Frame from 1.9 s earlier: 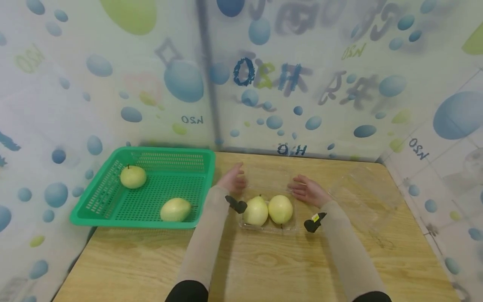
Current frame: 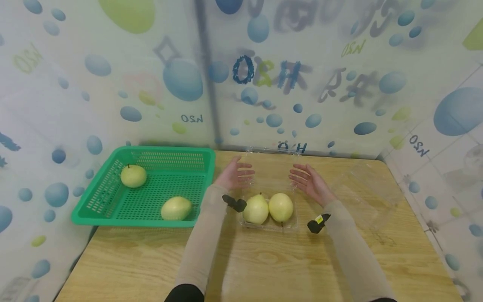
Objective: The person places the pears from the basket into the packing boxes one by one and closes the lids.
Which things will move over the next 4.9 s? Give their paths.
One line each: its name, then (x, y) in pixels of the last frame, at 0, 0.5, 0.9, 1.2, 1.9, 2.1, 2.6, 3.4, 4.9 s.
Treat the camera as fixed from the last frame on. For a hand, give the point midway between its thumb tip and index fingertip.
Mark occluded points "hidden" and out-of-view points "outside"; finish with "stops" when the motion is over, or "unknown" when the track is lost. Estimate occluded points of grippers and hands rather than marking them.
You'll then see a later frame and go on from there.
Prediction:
left hand: (243, 161) (243, 163) (242, 166) (241, 171) (245, 183) (247, 189) (246, 195) (244, 200) (241, 208)
right hand: (296, 165) (297, 166) (298, 170) (300, 176) (299, 187) (298, 192) (299, 199) (293, 207) (293, 211)

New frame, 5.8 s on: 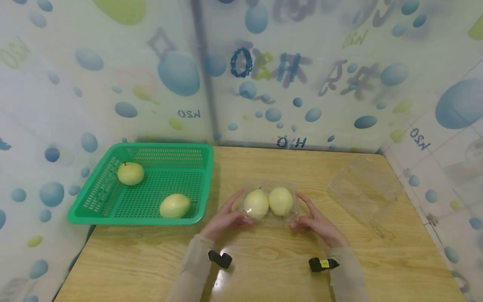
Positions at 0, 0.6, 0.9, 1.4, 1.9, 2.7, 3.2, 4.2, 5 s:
clear plastic box with two pears: (269, 205) (269, 203) (270, 203) (270, 203) (270, 203) (269, 202) (269, 202) (265, 193) (264, 185)
left hand: (240, 202) (240, 200) (240, 201) (240, 201) (240, 201) (240, 201) (241, 201) (244, 193) (245, 185)
right hand: (292, 206) (292, 204) (293, 204) (293, 204) (293, 203) (293, 203) (292, 205) (284, 198) (278, 189)

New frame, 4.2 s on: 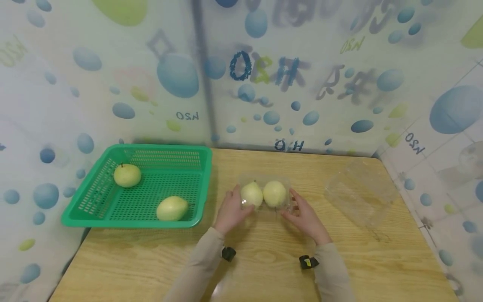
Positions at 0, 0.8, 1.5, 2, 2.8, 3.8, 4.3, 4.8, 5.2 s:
clear plastic box with two pears: (263, 195) (262, 187) (262, 181) (261, 173) (261, 162) (262, 156) stops
left hand: (242, 195) (243, 188) (245, 181) (246, 174) (246, 161) (247, 156) (250, 166) (251, 178) (246, 183)
right hand: (282, 200) (276, 192) (270, 186) (268, 178) (267, 165) (271, 158) (277, 168) (304, 185) (342, 189)

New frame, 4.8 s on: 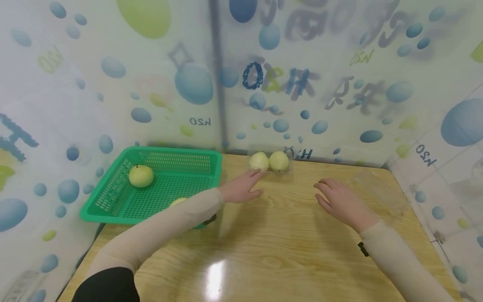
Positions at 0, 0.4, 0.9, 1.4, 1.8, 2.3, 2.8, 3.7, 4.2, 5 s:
open clear plastic clamshell box: (372, 202) (372, 202) (372, 202) (370, 205) (365, 207) (348, 213) (324, 221) (282, 223) (273, 221) (272, 219)
left hand: (260, 182) (254, 186) (241, 182) (222, 179) (212, 172) (205, 171) (199, 170) (193, 171) (177, 165) (154, 157)
right hand: (312, 191) (351, 196) (391, 210) (390, 216) (387, 219) (369, 225) (345, 232) (305, 233) (296, 233) (293, 232)

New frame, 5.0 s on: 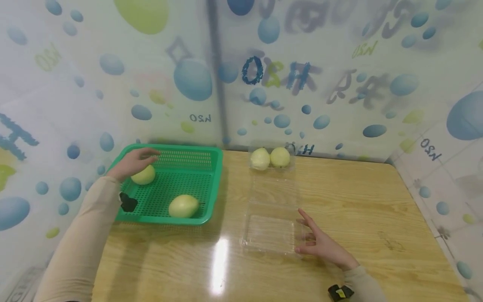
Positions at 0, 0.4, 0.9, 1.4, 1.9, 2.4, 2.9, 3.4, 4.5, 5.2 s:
round yellow pear with stem: (143, 174) (143, 174) (143, 174) (143, 174) (143, 173) (147, 171) (149, 172) (149, 173) (153, 176) (162, 169)
left hand: (154, 155) (147, 155) (138, 159) (138, 165) (141, 168) (145, 163) (147, 160) (150, 167) (154, 172) (161, 165)

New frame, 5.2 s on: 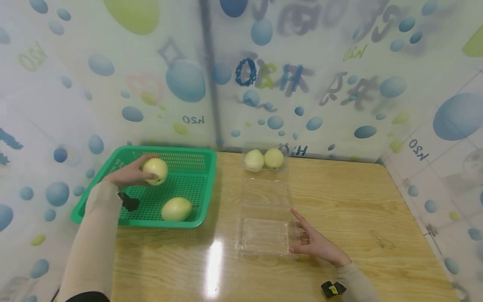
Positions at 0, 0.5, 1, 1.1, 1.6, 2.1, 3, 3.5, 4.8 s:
round yellow pear with stem: (155, 171) (166, 166) (178, 163) (181, 163) (197, 167) (213, 175) (242, 197) (257, 211) (280, 236)
left hand: (153, 167) (164, 162) (178, 160) (180, 160) (196, 164) (213, 173) (242, 197) (257, 212) (282, 237)

